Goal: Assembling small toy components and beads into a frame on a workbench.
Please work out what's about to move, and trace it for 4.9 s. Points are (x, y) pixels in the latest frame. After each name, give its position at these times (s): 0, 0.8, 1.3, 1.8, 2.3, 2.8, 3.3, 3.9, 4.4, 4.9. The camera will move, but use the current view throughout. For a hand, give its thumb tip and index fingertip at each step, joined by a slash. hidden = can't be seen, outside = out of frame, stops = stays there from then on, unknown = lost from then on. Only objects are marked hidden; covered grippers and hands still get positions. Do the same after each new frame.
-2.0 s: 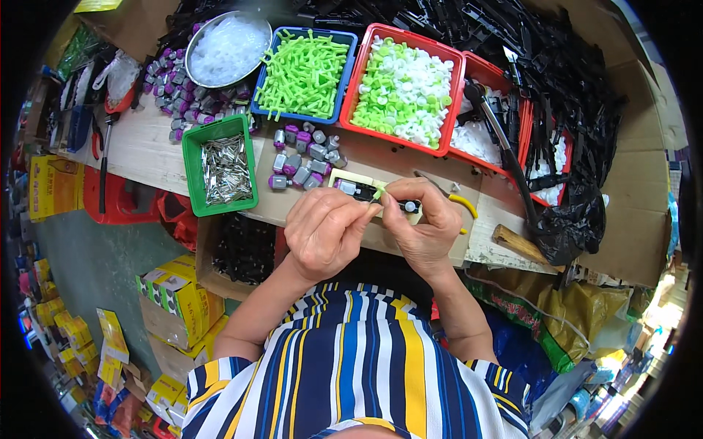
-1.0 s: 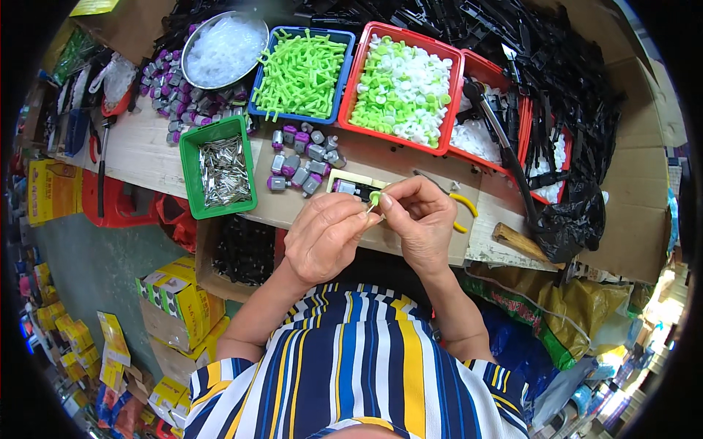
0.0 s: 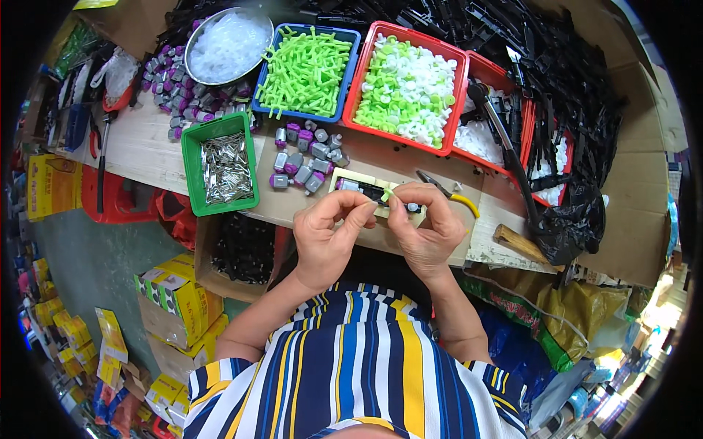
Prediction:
small green gear: (388, 193) (372, 208) (371, 212) (364, 195) stops
thin metal pin: (382, 200) (375, 211) (371, 218) hidden hidden hidden hidden hidden hidden hidden
small white gear: (413, 206) (413, 206) (413, 206) (413, 206) (413, 206) (413, 206) (413, 206) (415, 203) (416, 183) (391, 203)
left hand: (367, 205)/(368, 203) (371, 212)/(366, 206) (377, 230)/(372, 201) (360, 218)/(356, 194) (371, 224)/(367, 202) (370, 218)/(369, 201) (363, 213)/(366, 199) (363, 214)/(367, 199) (364, 211)/(367, 197) (385, 219)/(386, 203)
right hand: (390, 200)/(399, 196) (378, 215)/(385, 209) (377, 219)/(382, 211) (377, 200)/(379, 192) (379, 196)/(382, 189) (378, 196)/(381, 189) (432, 201)/(430, 193) (421, 205)/(421, 198) (425, 186)/(426, 181) (396, 206)/(400, 197)

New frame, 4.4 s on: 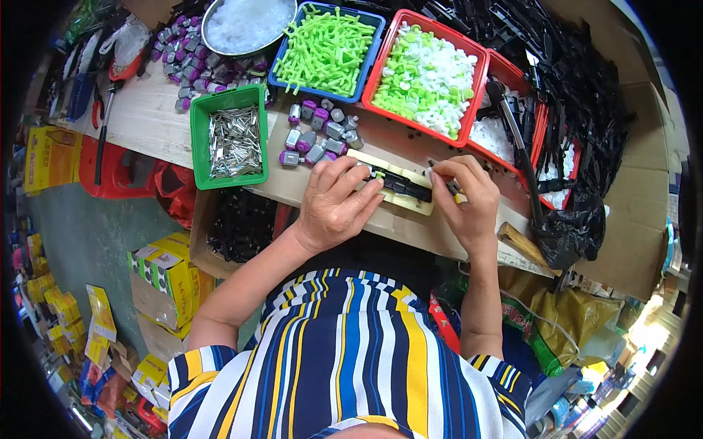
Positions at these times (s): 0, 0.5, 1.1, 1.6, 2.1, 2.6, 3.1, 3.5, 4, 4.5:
small white gear: (429, 172) (404, 189) (404, 185) (482, 126) hidden hidden hidden hidden hidden hidden
small white gear: hidden hidden hidden hidden hidden hidden (449, 150) (414, 178) (406, 181) (408, 188)
thin metal pin: hidden hidden hidden hidden hidden (251, 136) (400, 183) (417, 189) (411, 186) (405, 184)
left hand: (372, 197)/(378, 182) (396, 206)/(398, 189) (390, 192)/(393, 181) (317, 168)/(318, 154) (245, 141)/(240, 132) (245, 138)/(240, 134) (388, 186)/(384, 179) (408, 200)/(412, 192) (395, 187)/(399, 181) (398, 187)/(397, 181)
right hand: (437, 176)/(439, 171) (409, 192)/(414, 184) (413, 180)/(416, 174) (481, 127)/(485, 124) (477, 124)/(484, 122) (483, 122)/(483, 113) (455, 148)/(454, 147) (421, 175)/(421, 171) (416, 184)/(413, 178) (412, 189)/(409, 184)

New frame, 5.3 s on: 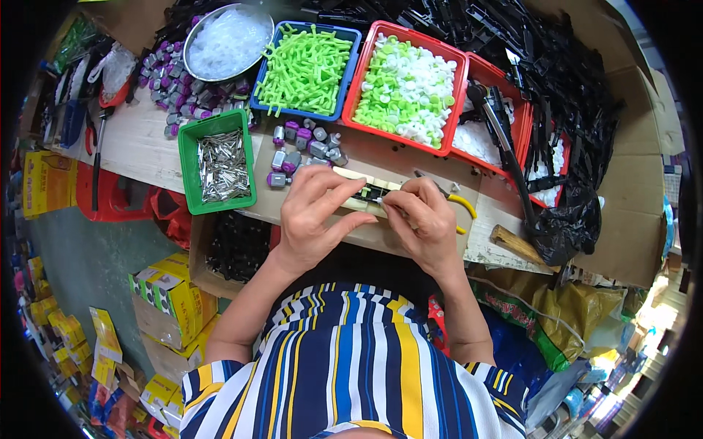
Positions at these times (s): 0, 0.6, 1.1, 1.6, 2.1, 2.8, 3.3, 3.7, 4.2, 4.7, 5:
white gear on a metal axle: (455, 187) (455, 187) (455, 187) (455, 187) (458, 188) (394, 211) (375, 205) (385, 215) (384, 213) (385, 216) (383, 219)
left hand: (367, 218)/(362, 182) (368, 223)/(369, 205) (362, 222)/(369, 206) (359, 218)/(366, 204) (360, 219)/(366, 206) (389, 226)/(387, 204) (364, 198)/(369, 198) (377, 213)/(380, 202) (384, 228)/(385, 201) stops
right hand: (390, 207)/(390, 198) (381, 205)/(382, 195) (389, 201)/(386, 184) (386, 215)/(377, 193) (461, 190)/(464, 181) (397, 211)/(399, 209) (388, 224)/(396, 208) (387, 224)/(391, 203) (391, 226)/(395, 209) (391, 226)/(394, 217) (390, 227)/(396, 218)

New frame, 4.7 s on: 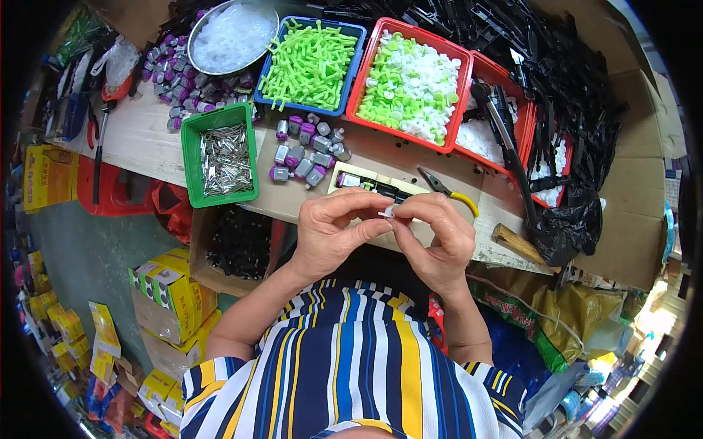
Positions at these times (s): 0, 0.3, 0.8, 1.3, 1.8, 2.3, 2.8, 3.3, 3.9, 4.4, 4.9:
white gear on a metal axle: (388, 212) (386, 215) (382, 211) (390, 195) (385, 193) stops
left hand: (386, 229)/(389, 201) (385, 225)/(385, 201) (381, 224)/(381, 199) (367, 214)/(360, 181) (374, 224)/(379, 207) (376, 223)/(380, 205) (374, 219)/(378, 201) (372, 219)/(374, 202) (364, 212)/(374, 198) (349, 212)/(363, 200) (349, 211)/(358, 200)
right hand: (394, 222)/(397, 212) (393, 223)/(399, 214) (389, 220)/(395, 208) (401, 203)/(401, 194) (393, 200)/(394, 194) (391, 200)/(393, 193) (399, 195)/(397, 183) (386, 215)/(383, 190) (547, 196)/(547, 187) (561, 215)/(564, 214) (534, 234)/(540, 225)

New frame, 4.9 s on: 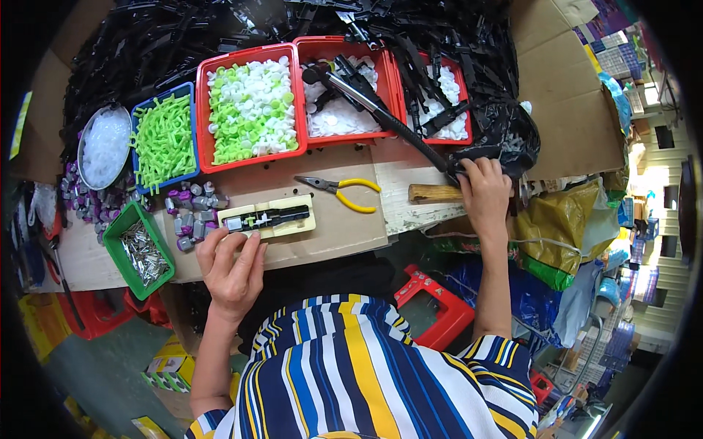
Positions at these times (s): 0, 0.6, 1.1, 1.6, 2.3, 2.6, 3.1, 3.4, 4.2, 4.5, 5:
grey plastic part: hidden (478, 152) (390, 212) (365, 211) (324, 209) (346, 199) (328, 193) (276, 199) (277, 215) (275, 217) (272, 218)
green plastic lever: hidden hidden hidden (178, 193) (210, 205) (104, 174) (104, 175) (209, 209) (246, 220) stops
left hand: (257, 247)/(255, 236) (188, 197)/(179, 185) (159, 187)/(154, 186) (161, 204)/(159, 199) (198, 215)/(195, 209) (94, 182)/(95, 176) (96, 184)/(94, 180) (188, 217)/(184, 209) (231, 222)/(230, 215) (242, 221)/(239, 213) (243, 222)/(238, 215)
right hand: (463, 175)/(465, 164) (486, 158)/(490, 152) (392, 215)/(391, 202) (346, 219)/(342, 201) (337, 212)/(329, 197) (357, 204)/(352, 190) (343, 199)/(336, 184) (296, 202)/(287, 188) (297, 217)/(285, 205) (294, 218)/(285, 206) (284, 234)/(275, 204)

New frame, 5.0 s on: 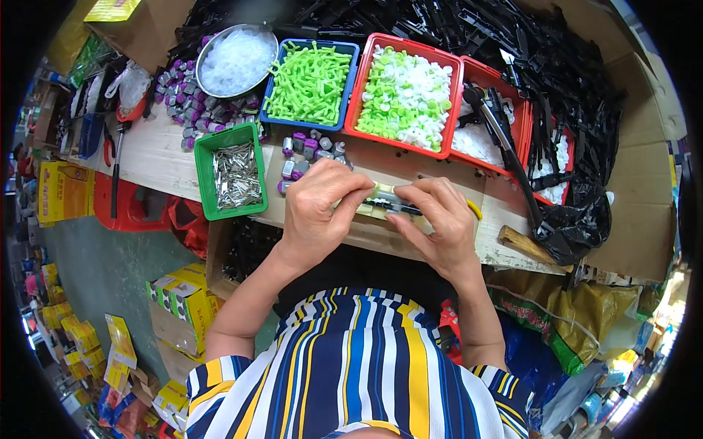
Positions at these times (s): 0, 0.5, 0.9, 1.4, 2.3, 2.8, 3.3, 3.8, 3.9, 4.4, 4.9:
grey plastic part: (391, 200) (394, 207) (409, 205) stops
green plastic lever: (372, 192) (376, 198) (381, 197) (389, 200) (384, 199) (387, 199) (388, 200) hidden hidden hidden (390, 199)
left hand: (364, 191)/(365, 183) (363, 201)/(370, 191) (362, 206)/(366, 191) (373, 223)/(383, 205) (374, 221)/(380, 204) (374, 223)/(381, 204) (376, 219)/(384, 202) (392, 203)/(393, 197) (391, 203)/(393, 197) (389, 203)/(394, 197) (382, 205)/(386, 193)
right hand: (394, 218)/(402, 189) (399, 226)/(404, 200) (413, 223)/(419, 198) (420, 223)/(425, 202) (416, 221)/(419, 199) (415, 222)/(421, 205) (416, 221)/(420, 205) (415, 222)/(422, 206) (414, 223)/(422, 206) (417, 221)/(420, 204) (549, 131)/(557, 128)

